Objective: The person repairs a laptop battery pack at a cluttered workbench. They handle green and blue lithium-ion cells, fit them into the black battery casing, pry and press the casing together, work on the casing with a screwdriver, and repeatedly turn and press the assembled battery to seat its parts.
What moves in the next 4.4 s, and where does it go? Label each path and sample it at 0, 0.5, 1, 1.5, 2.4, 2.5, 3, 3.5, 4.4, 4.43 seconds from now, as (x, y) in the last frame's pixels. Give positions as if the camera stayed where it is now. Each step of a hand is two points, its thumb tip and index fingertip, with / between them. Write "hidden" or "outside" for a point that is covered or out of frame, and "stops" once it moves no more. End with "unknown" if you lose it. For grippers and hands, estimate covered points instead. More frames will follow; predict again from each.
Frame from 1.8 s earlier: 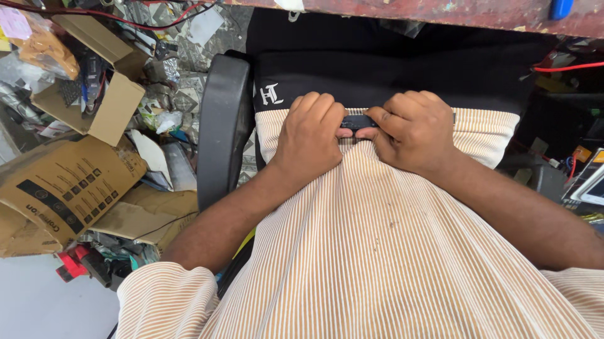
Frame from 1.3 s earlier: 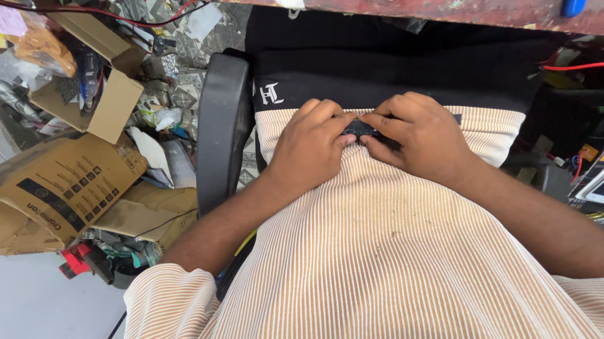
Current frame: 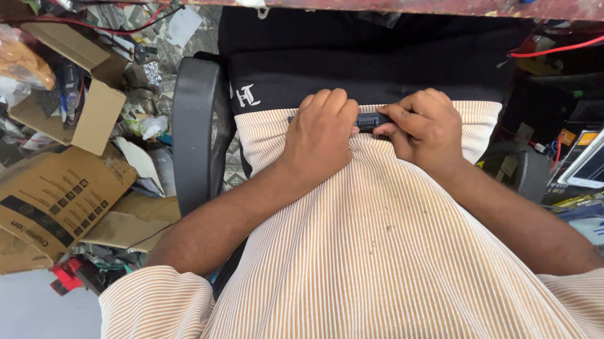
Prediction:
black laptop battery pack with blue and green cells: (370, 121) (371, 122) (370, 119) (374, 119) (381, 109) (383, 108) (387, 108) (361, 108) (356, 106) (356, 106)
left hand: (356, 127)/(348, 126) (358, 126)/(348, 126) (357, 121)/(343, 126) (373, 125)/(339, 122) (393, 116)/(384, 105) (394, 117)/(385, 106) (394, 116)/(380, 107) (336, 122)/(328, 93) (339, 112)/(334, 110) (340, 112)/(336, 107)
right hand: (372, 129)/(383, 112) (371, 134)/(384, 113) (373, 129)/(383, 109) (394, 124)/(398, 108) (404, 123)/(413, 99) (403, 124)/(408, 98) (414, 121)/(420, 100) (419, 119)/(416, 101) (345, 117)/(365, 98) (346, 117)/(365, 98)

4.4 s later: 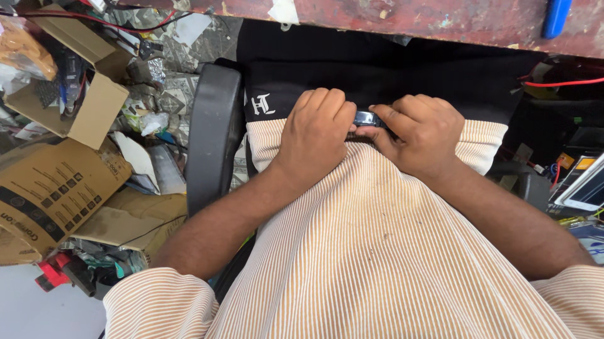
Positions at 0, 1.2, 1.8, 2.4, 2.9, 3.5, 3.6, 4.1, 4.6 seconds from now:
black laptop battery pack with blue and green cells: (367, 119) (365, 120) (360, 120) (368, 133) (426, 126) (437, 142) (436, 141) (423, 131) (443, 175)
left hand: (351, 123)/(347, 119) (354, 124)/(354, 108) (347, 124)/(343, 115) (376, 163)/(369, 116) (416, 131)/(448, 102) (454, 175)/(440, 145) (443, 171)/(431, 144) (437, 142)/(419, 127) (458, 201)/(459, 148)
right hand: (356, 129)/(376, 111) (363, 130)/(377, 113) (358, 141)/(372, 113) (381, 145)/(391, 116) (417, 143)/(420, 117) (426, 147)/(425, 127) (420, 147)/(422, 125) (409, 150)/(417, 121) (420, 171)/(429, 143)

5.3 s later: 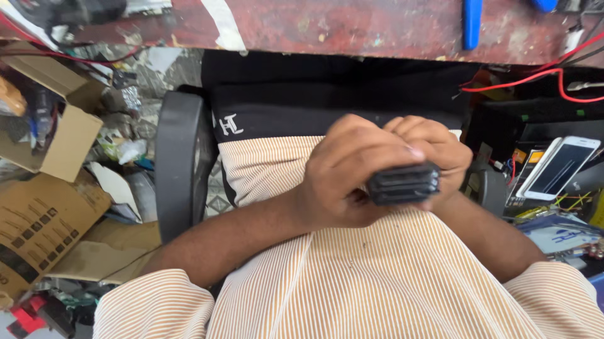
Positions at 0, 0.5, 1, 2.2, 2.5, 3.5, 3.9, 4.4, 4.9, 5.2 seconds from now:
black laptop battery pack with blue and green cells: (403, 183) (310, 122) (303, 149) (329, 19) (357, 36) (365, 37) (369, 43) (360, 9) (371, 43) outside
blue precision screwdriver: hidden hidden hidden outside outside (572, 78) (562, 117) outside (537, 141) outside
left hand: (429, 214)/(416, 157) (315, 143)/(316, 108) (348, 171)/(319, 122) (389, 41)/outside (417, 55)/outside (422, 55)/outside (422, 69)/outside (414, 35)/outside (399, 35)/outside (411, 38)/outside
right hand: (419, 211)/(398, 153) (327, 161)/(333, 117) (328, 167)/(335, 122) outside outside (507, 41)/(528, 67) (487, 52)/(484, 104) (458, 37)/(537, 30) (367, 80)/(455, 82) (423, 34)/(522, 30)

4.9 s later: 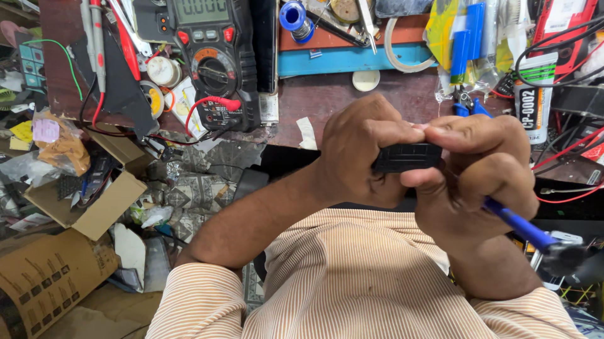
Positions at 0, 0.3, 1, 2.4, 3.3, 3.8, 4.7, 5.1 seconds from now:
black laptop battery pack with blue and green cells: (408, 157) (426, 132) (443, 128) (376, 118) (371, 124) (370, 120) (358, 120) (353, 127)
blue precision screwdriver: (517, 222) (543, 177) (565, 195) (435, 155) (418, 132) (422, 151) (424, 175) (377, 185)
left hand: (424, 154)/(412, 128) (430, 156)/(431, 95) (438, 147)/(450, 110) (375, 123)/(368, 104) (374, 118)/(351, 109) (362, 149)/(365, 103) (368, 141)/(386, 114) (366, 142)/(373, 120)
right hand: (408, 178)/(461, 184) (440, 156)/(497, 159) (456, 157)/(501, 164) (398, 130)/(437, 153) (395, 116)/(422, 130) (383, 145)/(424, 140) (395, 141)/(429, 155) (378, 144)/(390, 156)

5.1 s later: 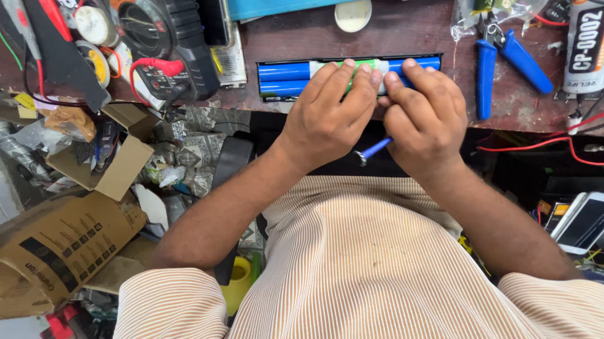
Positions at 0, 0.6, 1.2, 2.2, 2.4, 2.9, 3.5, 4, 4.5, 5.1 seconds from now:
blue precision screwdriver: (379, 146) (391, 169) (391, 162) (388, 65) (387, 79) (479, 79) (467, 91) (421, 95) (420, 101) (564, 92)
left hand: (366, 95)/(374, 67) (363, 103)/(370, 83) (376, 103)/(382, 78) (324, 81)/(319, 56) (329, 80)/(320, 61) (329, 69)/(343, 38) (390, 92)/(370, 52) (387, 94)/(363, 52) (388, 101)/(367, 76) (404, 98)/(382, 65)
right hand: (382, 97)/(396, 111) (388, 106)/(403, 130) (391, 100)/(402, 123) (381, 91)/(410, 64) (378, 94)/(410, 75) (438, 51)/(472, 84) (433, 77)/(444, 73) (386, 90)/(409, 88) (390, 87)/(413, 91) (593, 104)/(542, 74)

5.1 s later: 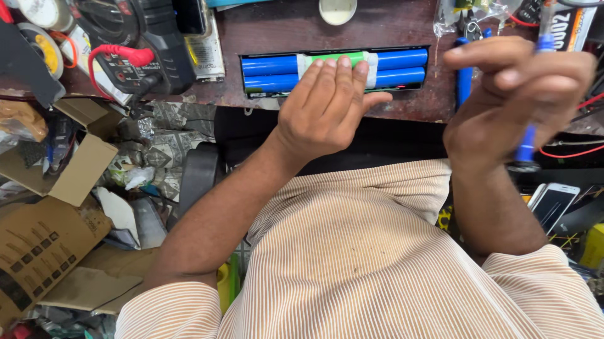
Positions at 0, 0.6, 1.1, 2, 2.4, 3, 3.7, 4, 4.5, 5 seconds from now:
black laptop battery pack with blue and green cells: (335, 73) (340, 71) (356, 74) (340, 71) (342, 70) (343, 69) (332, 78) (328, 76) (328, 84) (332, 73)
blue precision screwdriver: (536, 89) (515, 73) (372, 59) (403, 45) (378, 38) (395, 83) (366, 123) (360, 119) (360, 126) (369, 115)
left hand: (386, 94)/(364, 61) (372, 98)/(374, 61) (373, 83)/(365, 70) (367, 98)/(365, 86) (359, 98)/(341, 102) (368, 98)/(361, 88) (331, 94)/(337, 71) (329, 92)/(334, 69) (328, 103)/(339, 80) (341, 99)/(347, 71)
right hand: (563, 101)/(515, 72) (541, 35)/(476, 20) (345, 51)/(349, 56) (390, 58)/(375, 68) (361, 24)/(354, 51) (348, 79)/(367, 73) (334, 111)/(361, 109) (333, 104)/(355, 104) (330, 105)/(354, 113) (342, 94)/(363, 104)

